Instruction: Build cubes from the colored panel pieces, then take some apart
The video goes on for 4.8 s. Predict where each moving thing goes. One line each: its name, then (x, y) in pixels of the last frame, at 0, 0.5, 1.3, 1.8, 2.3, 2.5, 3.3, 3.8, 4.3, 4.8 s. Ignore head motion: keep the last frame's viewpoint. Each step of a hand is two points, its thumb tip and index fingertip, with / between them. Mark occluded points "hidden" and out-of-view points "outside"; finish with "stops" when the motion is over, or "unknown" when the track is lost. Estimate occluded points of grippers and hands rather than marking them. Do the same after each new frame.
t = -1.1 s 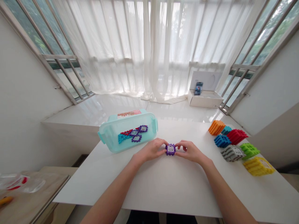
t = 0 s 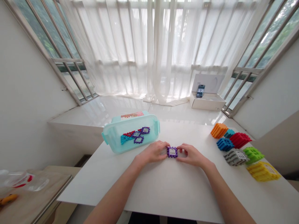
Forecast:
purple square panel: (139, 140) (144, 141) (151, 142) (170, 147) (172, 146) (173, 148) (172, 151) stops
left hand: (166, 155)/(170, 149) (147, 139)/(143, 140) (154, 146)/(152, 142) (171, 154)/(172, 147) (168, 150)/(170, 145) (168, 151)/(171, 146) (168, 153)/(171, 149) (167, 154)/(172, 150) (163, 150)/(167, 144) (151, 138)/(148, 132)
right hand: (178, 159)/(176, 152) (177, 151)/(178, 148) (179, 147)/(179, 147) (175, 152)/(173, 146) (178, 151)/(177, 145) (179, 152)/(177, 146) (178, 155)/(176, 150) (178, 157)/(176, 153) (177, 154)/(177, 148) (178, 145)/(179, 146)

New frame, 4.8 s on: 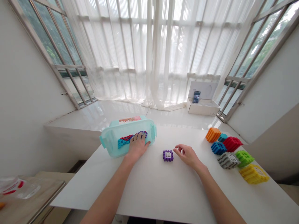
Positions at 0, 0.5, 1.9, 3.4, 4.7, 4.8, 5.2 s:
purple square panel: (143, 134) (145, 138) (166, 151) (168, 154) stops
purple square panel: (134, 138) (134, 138) (134, 138) (134, 138) (139, 131) (143, 131) (161, 139)
left hand: (148, 142)/(146, 136) (146, 141)/(146, 140) (165, 157)/(167, 149) (162, 155)/(164, 151) (136, 131)/(137, 130) (142, 132)/(144, 131) (158, 142)/(160, 140)
right hand: (174, 149)/(175, 150) (175, 149)/(175, 150) (171, 156)/(170, 150) (173, 160)/(172, 153) (176, 150)/(176, 151) (176, 149)/(176, 151) (173, 151)/(172, 149)

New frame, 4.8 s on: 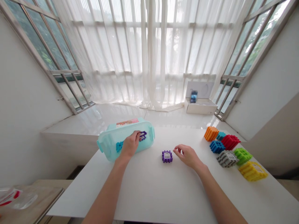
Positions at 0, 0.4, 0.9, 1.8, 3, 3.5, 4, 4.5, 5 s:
purple square panel: (141, 134) (158, 141) (168, 149) (168, 151) (167, 155) stops
left hand: (140, 134)/(142, 133) (156, 144)/(159, 141) (165, 153)/(168, 151) (165, 154)/(166, 150) (162, 159)/(164, 156) (162, 161)/(165, 154) (164, 159)/(165, 156) (159, 150)/(158, 148) (147, 147)/(146, 143)
right hand: (175, 150)/(175, 152) (171, 152)/(171, 150) (172, 153)/(170, 148) (173, 155)/(171, 149) (173, 160)/(171, 156) (173, 161)/(172, 159) (173, 160)/(171, 154) (174, 154)/(173, 151) (174, 152)/(173, 152)

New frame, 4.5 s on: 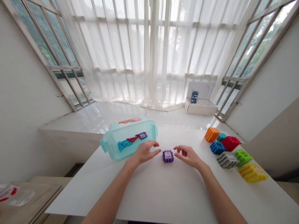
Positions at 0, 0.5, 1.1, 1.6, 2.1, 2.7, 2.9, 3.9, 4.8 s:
purple square panel: (143, 135) (143, 135) (146, 141) (168, 148) (170, 151) (170, 147) (171, 147) (168, 154) (168, 154)
left hand: (160, 150)/(159, 147) (148, 146)/(146, 142) (146, 142)/(149, 142) (165, 153)/(169, 152) (168, 157)/(172, 158) (167, 150)/(168, 144) (167, 150)/(168, 146) (164, 158)/(166, 155) (162, 159)/(165, 155)

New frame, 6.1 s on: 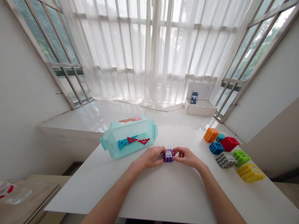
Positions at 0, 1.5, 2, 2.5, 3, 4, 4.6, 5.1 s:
stack of purple panels: (169, 156) (169, 156) (168, 156) (175, 154) (197, 143) (199, 138) stops
purple square panel: (169, 154) (169, 154) (168, 154) (175, 152) (197, 141) (199, 136) stops
stack of yellow panels: (250, 172) (250, 172) (250, 172) (250, 172) (250, 172) (250, 172) (248, 171) (251, 184)
left hand: (163, 160)/(167, 156) (164, 158)/(166, 155) (163, 161)/(167, 149) (169, 159)/(172, 145) (190, 147)/(192, 136) (172, 158)/(176, 154) (174, 161)/(178, 155) (174, 162)/(179, 154)
right hand: (174, 158)/(171, 153) (174, 159)/(172, 154) (178, 164)/(176, 154) (184, 179)/(186, 178) (184, 179)/(185, 177) (256, 188)/(262, 185) (241, 174)/(250, 166) (244, 187)/(253, 178)

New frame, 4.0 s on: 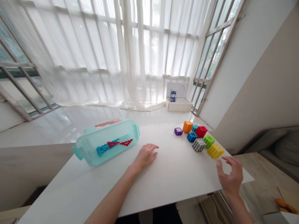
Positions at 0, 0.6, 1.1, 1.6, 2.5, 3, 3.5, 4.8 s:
stack of yellow panels: (215, 151) (214, 150) (216, 160) (175, 157) (154, 144) stops
left hand: (155, 153)/(158, 150) (157, 156)/(160, 150) (157, 157)/(161, 149) (155, 150)/(155, 144) (157, 147)/(151, 137) (153, 145)/(150, 137) (152, 149)/(151, 141) (153, 149)/(154, 141)
right hand: (217, 161)/(221, 158) (210, 154)/(215, 147) (212, 163)/(217, 155) (176, 162)/(175, 153) (155, 151)/(155, 140) (154, 150)/(152, 142) (155, 147)/(154, 144) (155, 149)/(156, 144)

